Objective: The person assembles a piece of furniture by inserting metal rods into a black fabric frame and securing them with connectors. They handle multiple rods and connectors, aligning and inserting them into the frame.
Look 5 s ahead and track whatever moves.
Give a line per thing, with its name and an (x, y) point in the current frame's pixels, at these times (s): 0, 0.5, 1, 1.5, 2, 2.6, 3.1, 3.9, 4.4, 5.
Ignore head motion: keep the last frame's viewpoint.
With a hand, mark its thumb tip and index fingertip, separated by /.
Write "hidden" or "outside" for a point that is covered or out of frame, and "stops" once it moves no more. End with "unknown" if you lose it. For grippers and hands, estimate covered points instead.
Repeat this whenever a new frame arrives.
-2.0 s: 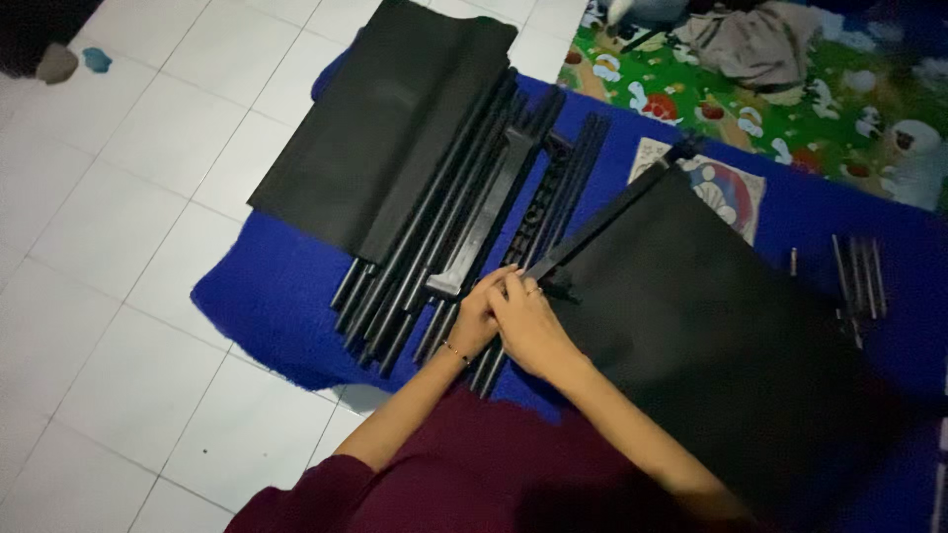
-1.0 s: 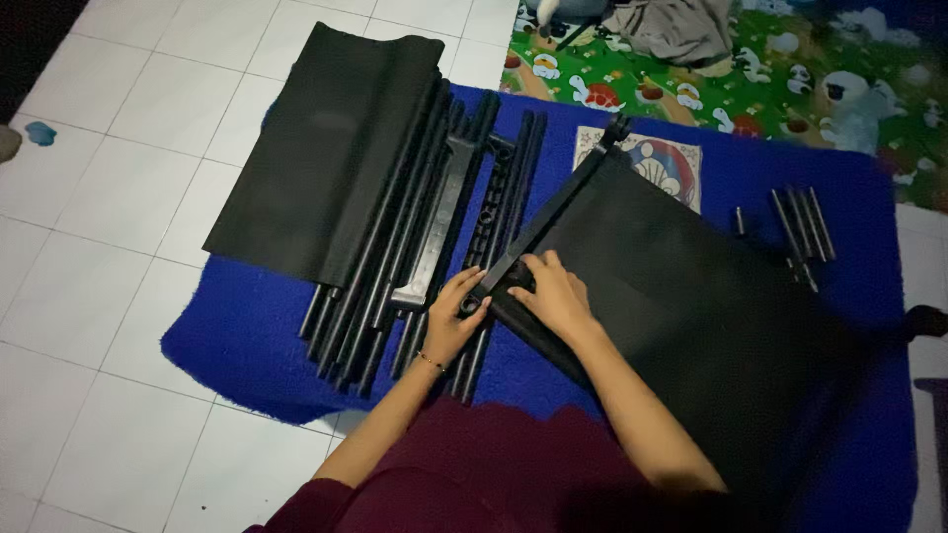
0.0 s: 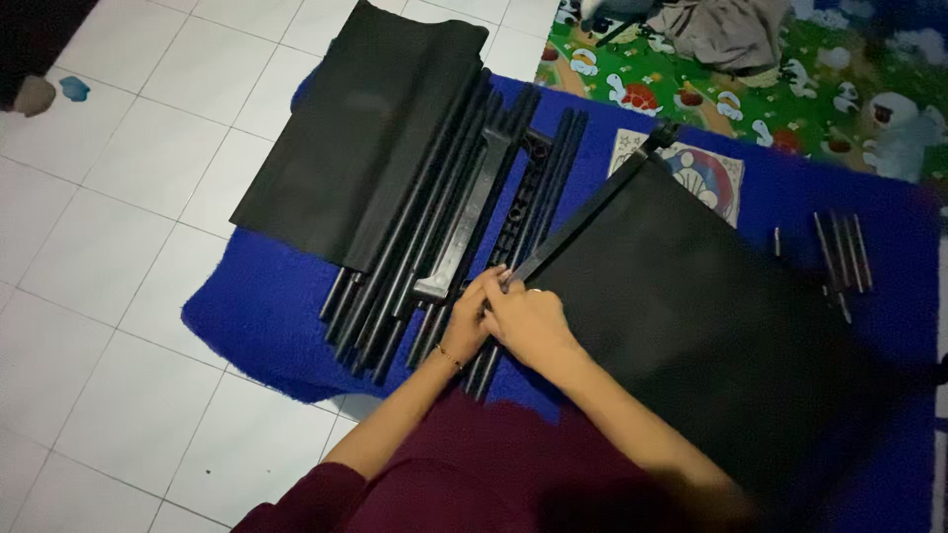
black fabric shelf frame: (718, 341) (715, 328) (727, 362) (729, 365) (721, 370) (745, 352) (728, 340) (507, 242) (440, 198) (453, 198)
black caster wheel: hidden hidden hidden (527, 323) (521, 331) (561, 264) (431, 267) (279, 271) (224, 262) (243, 264)
black caster wheel: hidden hidden hidden hidden hidden hidden hidden (832, 397) (697, 360) (624, 356)
left hand: (507, 309)/(506, 275) (506, 311)/(505, 278) (508, 308)/(513, 275) (511, 331)/(511, 278) (499, 313)/(490, 317) (525, 250)/(535, 254) (503, 263)/(509, 269) (242, 259)/(269, 255) (193, 262)/(225, 258) (538, 330)/(546, 326)
right hand: (486, 320)/(494, 277) (501, 321)/(498, 305) (492, 326)/(502, 291) (522, 315)/(537, 288) (504, 340)/(508, 310) (538, 257)/(526, 237) (515, 259)/(496, 248) (852, 378)/(825, 369) (695, 363)/(691, 344) (618, 364)/(628, 341)

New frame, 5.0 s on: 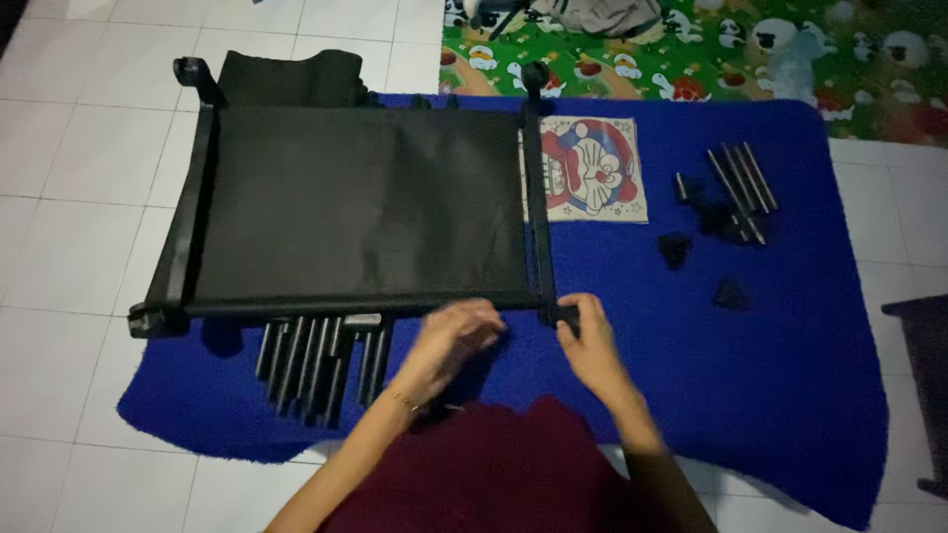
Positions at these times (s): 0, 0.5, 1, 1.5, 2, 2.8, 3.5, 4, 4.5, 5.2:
black fabric shelf frame: (363, 207) (362, 213) (369, 209) (352, 212) (347, 211) (347, 190) (541, 153) (655, 201) (458, 296) (466, 281)
black caster wheel: (145, 320) (145, 320) (145, 320) (145, 320) (145, 320) outside hidden hidden hidden hidden
black caster wheel: (566, 315) (565, 321) (564, 326) (547, 339) (551, 337) (593, 244) hidden hidden hidden hidden
left hand: (476, 312)/(485, 306) (505, 290)/(523, 307) (497, 288)/(513, 294) (556, 309)/(555, 325) (554, 323)/(550, 324) (277, 250)/(281, 234) outside (514, 413)/(510, 397) (435, 294)/(445, 283) (322, 290)/(357, 270)
right hand: (562, 324)/(566, 301) (560, 309)/(568, 287) (562, 304)/(547, 316) (551, 311)/(540, 321) (553, 311)/(536, 320) (561, 239)/(550, 247) (777, 242)/(783, 264) (917, 280)/(882, 320) (662, 284)/(658, 316) (653, 273)/(650, 304)

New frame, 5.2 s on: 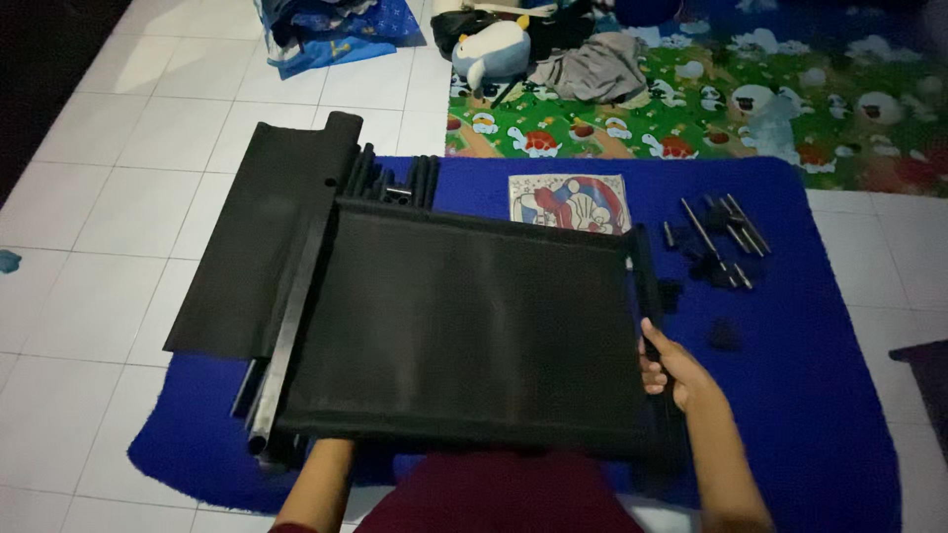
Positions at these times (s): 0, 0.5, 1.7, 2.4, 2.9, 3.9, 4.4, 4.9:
black fabric shelf frame: (467, 326) (429, 294) (446, 301) (437, 289) (462, 285) (457, 261) (427, 244) (528, 242)
black caster wheel: hidden hidden (227, 294) (226, 314) (255, 296) hidden hidden hidden
black caster wheel: hidden hidden hidden hidden (642, 476) (741, 431) (918, 517) hidden
left hand: (332, 333)/(365, 315) (249, 340)/(297, 313) (337, 323)/(339, 331) (369, 331)/(367, 324) (383, 322)/(384, 319) (403, 268)/(405, 264) (265, 254)/(257, 213) (429, 214)/(348, 116)
right hand: (644, 319)/(643, 349) (685, 291)/(676, 310) (715, 253)/(729, 220) (706, 238)/(726, 247) (640, 477)/(634, 459) (661, 425)/(708, 416) (833, 447)/(933, 446) (917, 389)/outside

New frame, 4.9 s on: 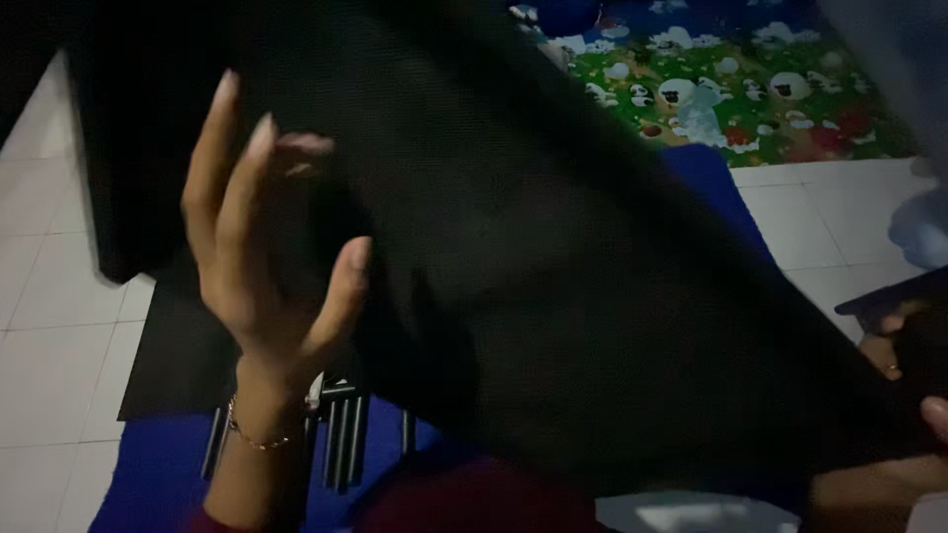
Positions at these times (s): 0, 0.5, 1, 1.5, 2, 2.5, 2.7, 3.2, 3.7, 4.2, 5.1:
black fabric shelf frame: (489, 252) (706, 254) (647, 320) (593, 372) (548, 358) (528, 348) (548, 335) (533, 338) (509, 327) (502, 336) (504, 337)
long black rod: (407, 429) (419, 287) (398, 275) (377, 288) hidden hidden hidden hidden hidden hidden hidden
left hand: (351, 227)/(246, 138) (449, 367)/(452, 333) (390, 332)/(383, 320) (413, 356)/(398, 327) (368, 373)/(356, 352) (377, 365)/(364, 339) (392, 360)/(370, 335) (393, 353)/(378, 327) (355, 329)/(335, 312) (362, 336)/(335, 321) (367, 328)/(341, 312)
right hand: (859, 351)/(912, 340) (800, 322)/(818, 302) (805, 318)/(807, 292) (757, 281)/(746, 270) (691, 210)/(688, 219) (640, 204)/(638, 194) (658, 202)/(661, 212) (667, 216)/(689, 228) (701, 307)/(692, 274) (679, 322)/(665, 293) (659, 316)/(653, 299)

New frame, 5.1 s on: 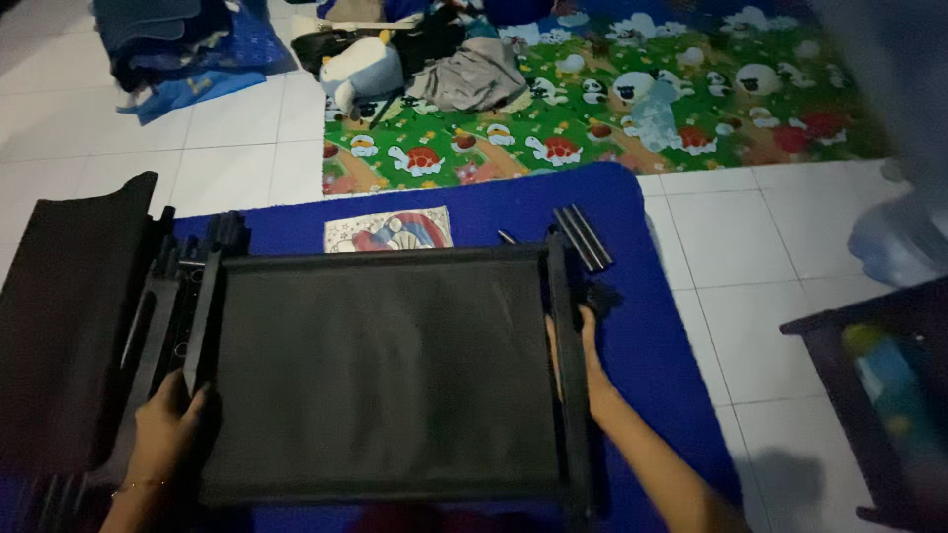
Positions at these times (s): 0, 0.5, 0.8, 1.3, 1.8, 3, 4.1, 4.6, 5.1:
black fabric shelf frame: (385, 378) (398, 373) (403, 368) (398, 369) (375, 371) (409, 366) (407, 360) (402, 361) (417, 362)
handful of black plastic connectors: hidden (599, 339) (634, 339) (449, 375) stops
black plastic connector: (601, 299) (601, 299) (601, 299) (601, 299) (601, 299) (601, 299) (618, 334) hidden hidden
left hand: (209, 386)/(183, 369) (218, 384)/(194, 367) (218, 387)/(199, 371) (212, 388)/(196, 373) (189, 389)/(164, 376) (223, 384)/(202, 367) (217, 380)/(196, 363) (215, 382)/(198, 368) (223, 381)/(211, 368)
right hand: (536, 359)/(535, 336) (591, 343)/(601, 330) (606, 322)/(630, 320) (523, 340)/(529, 311) (539, 290)/(546, 262) (402, 397)/(400, 372) (605, 331)/(617, 327) (418, 392)/(424, 369) (584, 240)/(596, 223)

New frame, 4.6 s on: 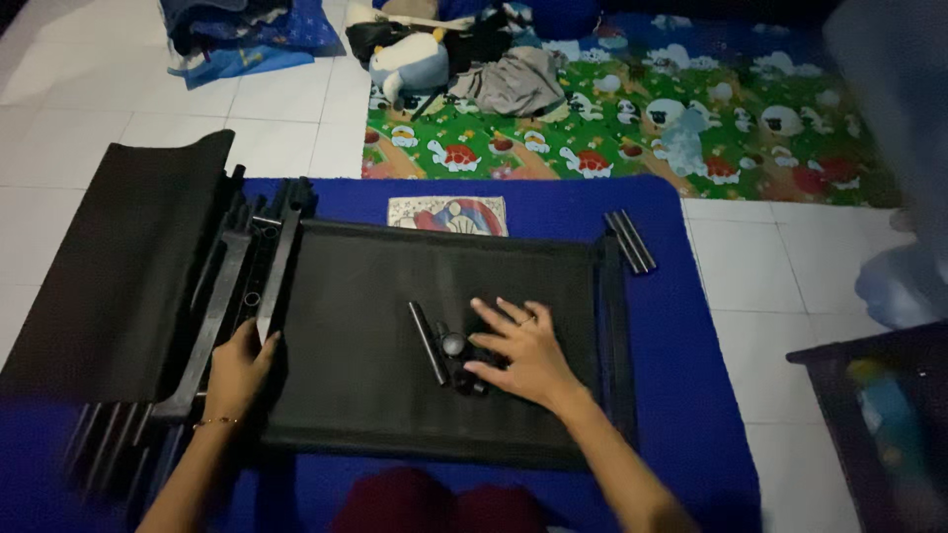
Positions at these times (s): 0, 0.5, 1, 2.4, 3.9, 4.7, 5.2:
black fabric shelf frame: (441, 341) (454, 344) (535, 323) (484, 335) (479, 335) (473, 335) (466, 338)
bunch of short metal rods: (631, 241) (623, 231) (527, 316) (476, 291) stops
left hand: (276, 334)/(260, 320) (279, 336)/(265, 324) (378, 327)/(370, 303) (324, 336)/(314, 317) (559, 340)/(555, 301) (579, 234)/(562, 228) (587, 233)/(565, 229)
right hand: (480, 360)/(487, 340) (626, 246)/(639, 231) (545, 306)/(568, 270) (647, 244)/(628, 255) (652, 305)/(626, 301) (650, 256)/(649, 238) (631, 227)/(625, 218)

